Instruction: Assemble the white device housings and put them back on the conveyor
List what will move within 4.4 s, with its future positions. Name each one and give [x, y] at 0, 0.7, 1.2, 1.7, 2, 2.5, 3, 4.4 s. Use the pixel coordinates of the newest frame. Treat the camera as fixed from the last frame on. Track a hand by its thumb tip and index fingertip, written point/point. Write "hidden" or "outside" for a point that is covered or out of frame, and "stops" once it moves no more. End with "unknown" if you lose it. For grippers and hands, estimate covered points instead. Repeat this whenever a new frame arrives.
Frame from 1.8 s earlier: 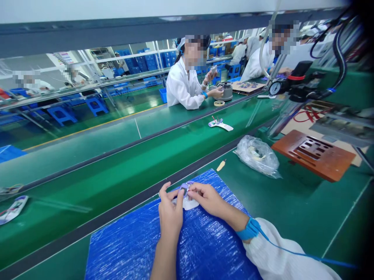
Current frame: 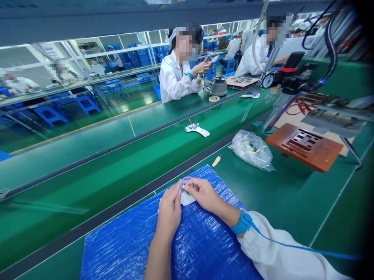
white and purple device housing: [186, 194] [122, 167] outside stops
white and purple device housing: [198, 129] [198, 129] [187, 123] [189, 180] [180, 180] [176, 188] stops
left hand: [181, 190]/[184, 180] [146, 148]/[139, 142] [189, 144]/[189, 140] [174, 206]/[175, 195] [184, 186]/[174, 177] [174, 183]/[177, 184] [179, 186]/[180, 177] [183, 188]/[186, 177]
right hand: [185, 186]/[185, 191] [189, 175]/[188, 169] [193, 171]/[190, 177] [195, 170]/[193, 172] [193, 175]/[188, 175] [187, 187]/[182, 188] [185, 189]/[183, 192] [187, 185]/[186, 191]

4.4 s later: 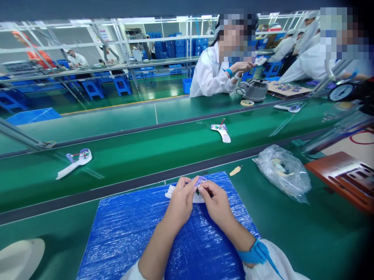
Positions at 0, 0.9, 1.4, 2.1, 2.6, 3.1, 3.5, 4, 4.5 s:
white and purple device housing: [196, 191] [84, 168] stops
white and purple device housing: [221, 131] [213, 127] [219, 160] [170, 200] [174, 186] [179, 198] [185, 194] [185, 196] [192, 194]
left hand: [195, 188]/[200, 177] [222, 141]/[217, 135] [199, 170]/[201, 165] [192, 200]/[196, 200] [195, 193]/[192, 185] [186, 186]/[186, 177] [185, 185]/[190, 176] [186, 186]/[192, 177] [188, 185]/[190, 174]
right hand: [200, 186]/[197, 192] [212, 173]/[210, 169] [226, 171]/[224, 165] [196, 187]/[195, 188] [196, 181]/[197, 185] [192, 186]/[195, 191] [191, 186]/[190, 189] [192, 186]/[191, 189] [194, 182]/[193, 184]

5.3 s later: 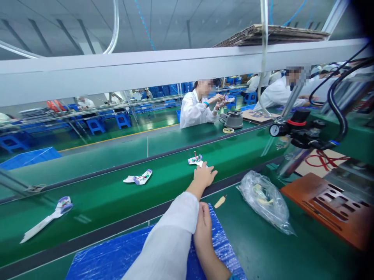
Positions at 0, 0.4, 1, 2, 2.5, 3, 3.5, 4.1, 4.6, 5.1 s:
white and purple device housing: [197, 162] [188, 193] [178, 209] [175, 221] [168, 227] [167, 229] [164, 230] [158, 222] [138, 190] [138, 190]
white and purple device housing: hidden hidden [204, 168] [204, 168] [204, 168] [204, 168] [204, 168] [204, 168] [204, 168] [195, 162]
left hand: [216, 172]/[213, 169] [179, 201]/[181, 198] [175, 223]/[168, 209] [171, 227]/[172, 217] [166, 222]/[173, 210] [167, 222]/[173, 210] [167, 222]/[174, 210] [162, 209]/[162, 196] [182, 175]/[180, 167] [199, 174]/[199, 167]
right hand: [201, 204]/[194, 208] [203, 200]/[200, 196] [175, 218]/[173, 212] [174, 217]/[175, 222] [171, 223]/[170, 228] [171, 224]/[170, 230] [171, 222]/[170, 229] [176, 216]/[175, 213] [175, 215]/[172, 216] [185, 209]/[184, 208]

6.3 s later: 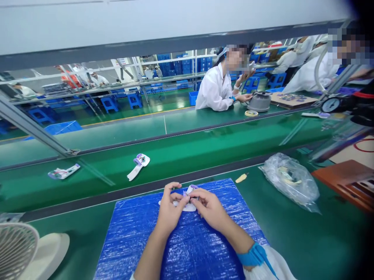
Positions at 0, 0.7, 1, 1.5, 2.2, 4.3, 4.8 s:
white and purple device housing: [188, 199] [187, 202] [188, 199] [188, 198] [192, 197] [121, 162] [121, 162]
left hand: [187, 197]/[180, 186] [186, 205]/[189, 195] [186, 195]/[185, 183] [188, 196]/[192, 184] [190, 196]/[193, 183] unknown
right hand: [192, 199]/[187, 199] [190, 202]/[190, 205] [192, 196]/[192, 199] [195, 196]/[192, 201] [194, 195]/[192, 199] [196, 197]/[196, 194] [196, 186]/[196, 192]

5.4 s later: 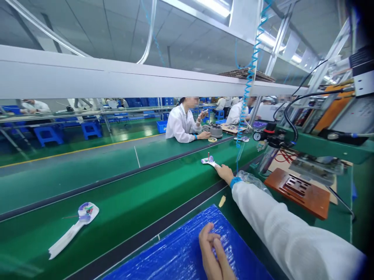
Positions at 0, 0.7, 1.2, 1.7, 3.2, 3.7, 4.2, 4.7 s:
white and purple device housing: [211, 163] [187, 215] [200, 235] [212, 246] [216, 246] [216, 222] [218, 236] [217, 246]
left hand: [212, 238]/[210, 226] [188, 220]/[173, 214] [191, 220]/[183, 209] [194, 224]/[188, 214] [194, 224]/[193, 213] unknown
right hand: [215, 165]/[217, 165] [198, 232]/[196, 215] [205, 214]/[197, 208] [202, 225]/[197, 231] [201, 223]/[199, 228] [196, 221]/[193, 219] [201, 223]/[200, 227] [203, 222]/[203, 229]

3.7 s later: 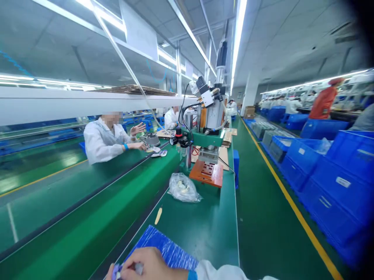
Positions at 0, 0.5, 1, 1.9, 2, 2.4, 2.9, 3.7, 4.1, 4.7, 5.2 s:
white and purple device housing: [127, 271] outside outside outside outside outside outside outside stops
white and purple device housing: hidden [126, 197] [126, 197] [126, 197] [126, 197] [126, 197] [126, 197] [116, 197] outside outside outside
right hand: [122, 275]/[119, 272] [124, 275]/outside [124, 273]/outside outside outside outside [129, 259]/[129, 261] [133, 249]/[133, 262] [137, 242]/[135, 241] [119, 278]/outside [124, 266]/[125, 275]

